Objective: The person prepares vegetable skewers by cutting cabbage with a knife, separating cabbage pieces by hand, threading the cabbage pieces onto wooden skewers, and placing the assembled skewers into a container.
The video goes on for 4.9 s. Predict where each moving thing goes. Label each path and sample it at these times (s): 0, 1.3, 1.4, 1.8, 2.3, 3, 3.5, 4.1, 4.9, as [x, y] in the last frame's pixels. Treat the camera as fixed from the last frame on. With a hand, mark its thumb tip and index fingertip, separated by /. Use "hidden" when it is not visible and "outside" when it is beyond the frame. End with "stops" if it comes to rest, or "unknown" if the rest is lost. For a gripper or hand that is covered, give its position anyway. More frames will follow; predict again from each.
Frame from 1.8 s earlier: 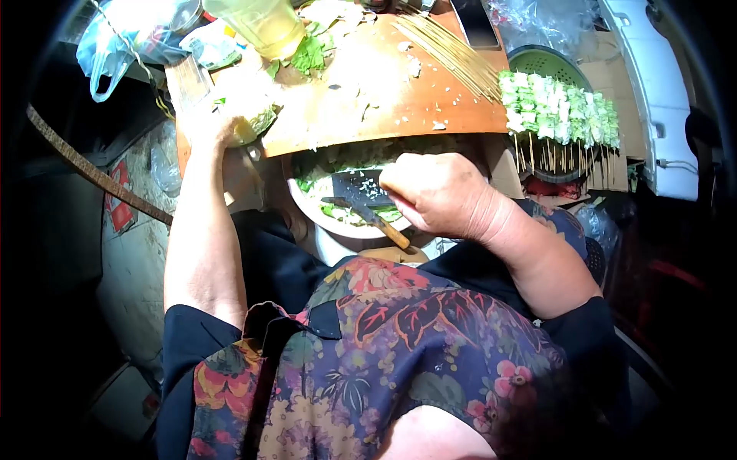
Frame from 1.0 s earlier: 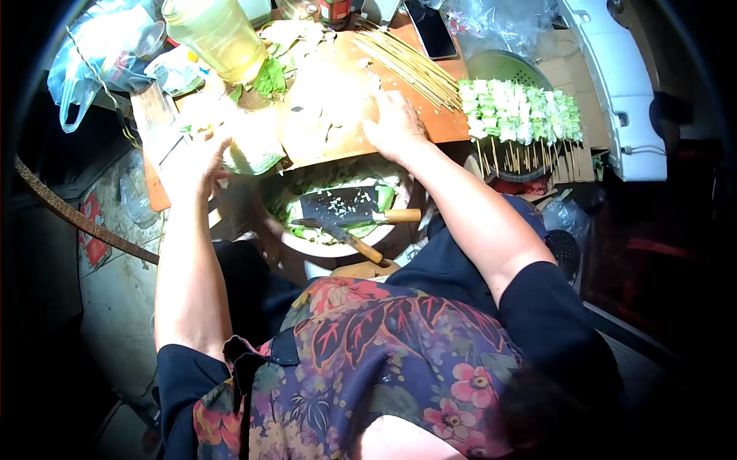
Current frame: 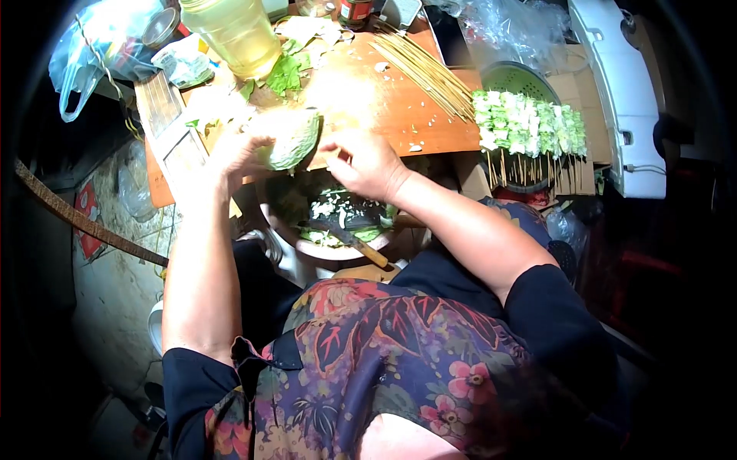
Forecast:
green cabbage wedge: [287, 136] [311, 139] [311, 139] [311, 140] [315, 139] [322, 138] [286, 116] [252, 117] [252, 117]
pale cabbage heart: hidden hidden hidden hidden hidden [333, 110] [349, 98] [346, 120] [355, 125]
left hand: [272, 135]/[265, 125] [297, 146]/[288, 116] [297, 145]/[288, 116] [309, 146]/[294, 120] [318, 140]/[295, 121] [317, 143]/[294, 109] [274, 121]/[248, 104] [317, 121]/[321, 90] [353, 127]/[349, 125]
right hand: [334, 158]/[327, 149] [319, 152]/[324, 117] [319, 151]/[323, 116] [324, 149]/[324, 114] [329, 137]/[332, 114] [335, 121]/[339, 106] [368, 104]/[365, 94] [359, 144]/[348, 105] [405, 225]/[397, 214]

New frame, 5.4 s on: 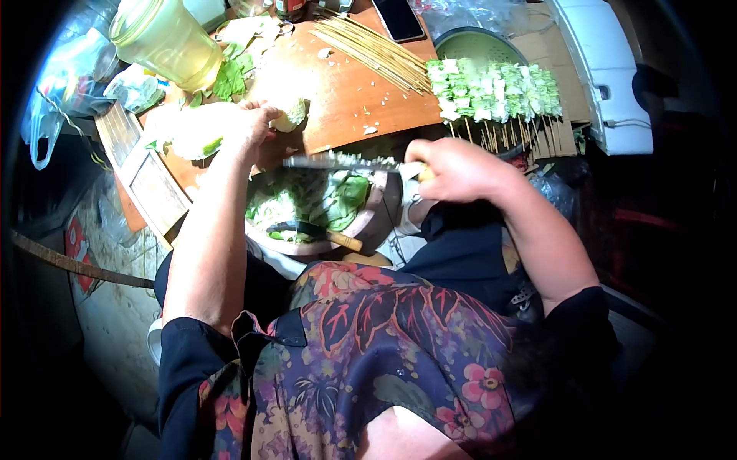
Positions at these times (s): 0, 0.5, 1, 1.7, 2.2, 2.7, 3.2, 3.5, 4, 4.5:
cleaver with wooden handle: [358, 164] [308, 117] [308, 117] [315, 117] [317, 121] [318, 121] [315, 120] [317, 121] [320, 120] [324, 112]
left hand: [278, 110]/[270, 104] [281, 111]/[270, 106] [283, 98]/[277, 95] [279, 99]/[265, 89] [277, 105]/[270, 98] [279, 105]/[268, 98] [280, 107]/[267, 99] [269, 107]/[263, 100] [273, 105]/[265, 96] [285, 102]/[272, 88]
right hand: [426, 187]/[414, 165] [352, 170]/[348, 143] [359, 169]/[352, 145] [364, 172]/[356, 149] [365, 174]/[357, 151] [365, 172]/[357, 154] [364, 171]/[356, 154] [366, 170]/[362, 160] [370, 173]/[365, 159] [370, 169]/[365, 150]

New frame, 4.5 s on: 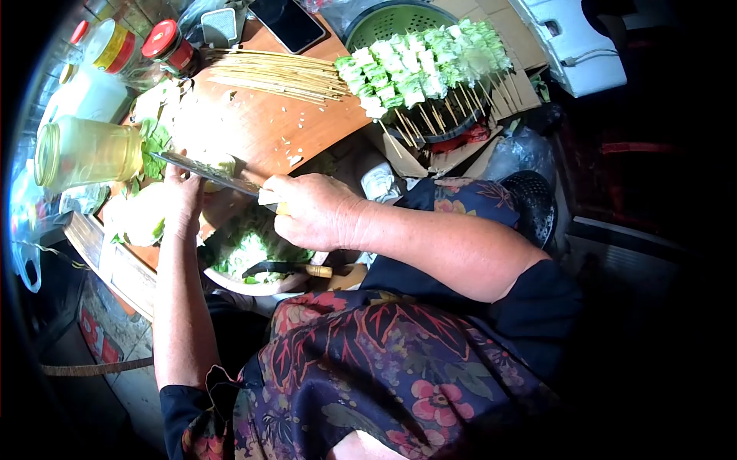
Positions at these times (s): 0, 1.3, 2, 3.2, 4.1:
pale cabbage heart: [214, 169] [216, 167] [209, 171] [207, 181] [202, 188]
cleaver with wooden handle: [220, 177] [227, 169] [224, 161] [207, 179] [207, 178]
left hand: [200, 166]/[189, 154] [210, 160]/[202, 167] [199, 175]/[200, 175] [201, 178]/[202, 180] [201, 203]/[189, 192]
right hand: [283, 217]/[277, 195] [289, 200]/[283, 187] [275, 192]/[268, 175] [251, 209]/[253, 207] [249, 217]/[254, 203]

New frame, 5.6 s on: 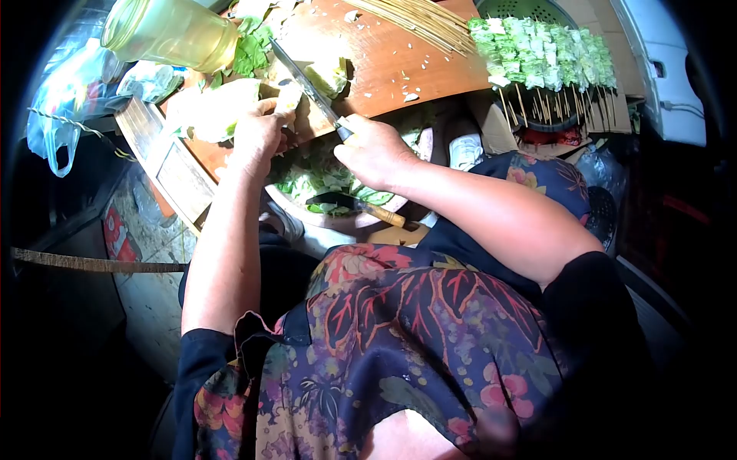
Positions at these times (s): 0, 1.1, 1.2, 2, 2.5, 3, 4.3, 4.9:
cleaver with wooden handle: [311, 91] [298, 115] [298, 114] [348, 53] [338, 88] [334, 96] [340, 108] [380, 166]
small cabbage piece: hidden hidden hidden hidden hidden hidden [260, 68] [267, 54]
left hand: [292, 111]/[288, 107] [281, 115]/[271, 108] [282, 121]/[269, 109] [317, 72]/[304, 66] [307, 80]/[293, 88] [309, 84]/[292, 99] [261, 66]/[253, 60] [251, 56]/[258, 53]
right hand: [344, 148]/[350, 138] [349, 154]/[345, 133] [351, 155]/[348, 134] [393, 127]/[393, 101] [380, 155]/[384, 135] [368, 164]/[373, 141] [379, 161]/[380, 136] [430, 182]/[423, 167]

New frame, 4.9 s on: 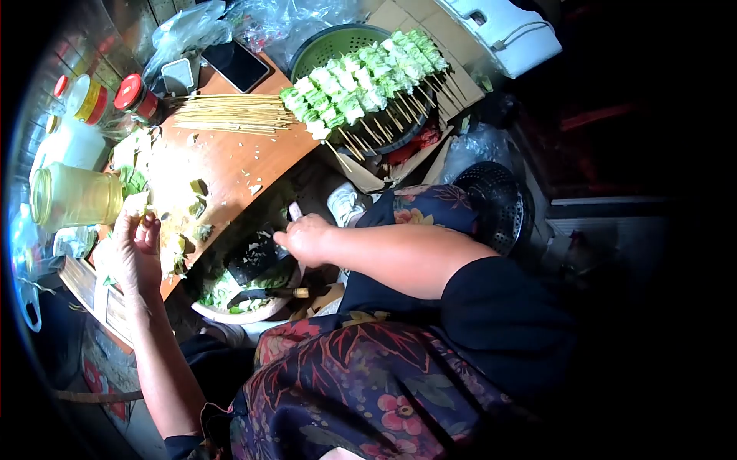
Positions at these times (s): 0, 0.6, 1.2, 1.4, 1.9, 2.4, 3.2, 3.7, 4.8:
wooden skewer: hidden hidden [218, 132] [203, 137] [155, 239] [152, 242] [156, 223] [155, 177] [155, 196]
wooden skewer: hidden hidden [206, 138] [194, 143] [198, 165] stops
small cabbage piece: [136, 205] [135, 214] [144, 212] [139, 211] [115, 222] [110, 224] [169, 215] [172, 185] [177, 203]
small cabbage piece: hidden hidden hidden hidden hidden hidden hidden [160, 182] [123, 169]
left hand: [126, 211]/[132, 205] [136, 219]/[138, 206] [146, 217]/[145, 205] [140, 218]/[138, 207] [115, 229]/[115, 223] [112, 226]/[110, 218] [176, 228]/[164, 204] [178, 187]/[169, 183] [117, 179]/[120, 178]
right hand: [301, 251]/[291, 241] [239, 133]/[240, 135] [252, 140]/[252, 138] [237, 146]/[240, 141] [201, 248]/[202, 243] [200, 254]/[203, 249] [182, 222]/[191, 227] [189, 190]/[196, 196] [195, 211]/[205, 210]

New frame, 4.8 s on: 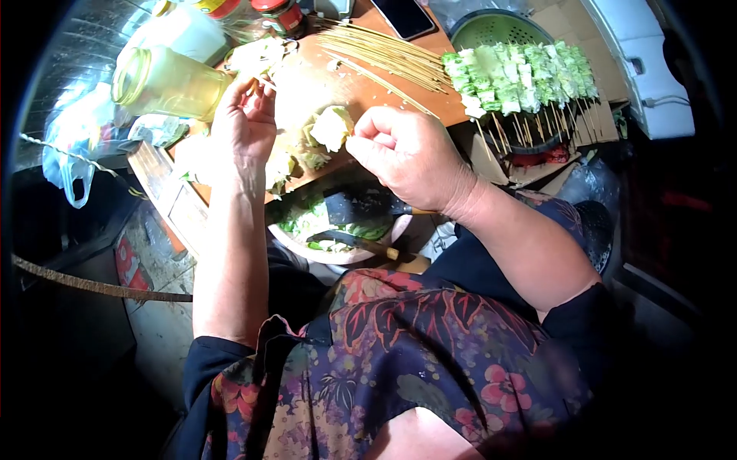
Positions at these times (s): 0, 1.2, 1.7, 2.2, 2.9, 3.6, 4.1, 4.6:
wooden skewer: [305, 110] [295, 125] [312, 102] [315, 102] [316, 105] [292, 132] [290, 158] [296, 170]
small cabbage piece: [332, 128] [325, 149] [332, 119] [333, 117] [335, 123] [319, 148] [316, 178] [321, 186]
small cabbage piece: [254, 69] [306, 134] [321, 108] [322, 107] [324, 112] [303, 139] [302, 167] [306, 176]
small cabbage piece: hidden [251, 84] [311, 98] [311, 98] [312, 102] [290, 130] [289, 156] [291, 167]
small cabbage piece: hidden hidden hidden hidden [282, 117] [242, 89] [234, 103] [265, 148]
left hand: [245, 77]/[247, 78] [248, 94]/[239, 74] [297, 115]/[299, 81] [308, 133]/[296, 126] [331, 131]/[322, 112] [231, 102]/[235, 97] [234, 113]/[227, 102] [232, 169]/[241, 148]
right hand: [354, 144]/[363, 146] [342, 163]/[351, 173] [346, 128]/[349, 143] [353, 131]/[356, 145] [354, 135]/[358, 148] [342, 161]/[349, 169] [338, 190]/[348, 195] [342, 199]/[350, 203]

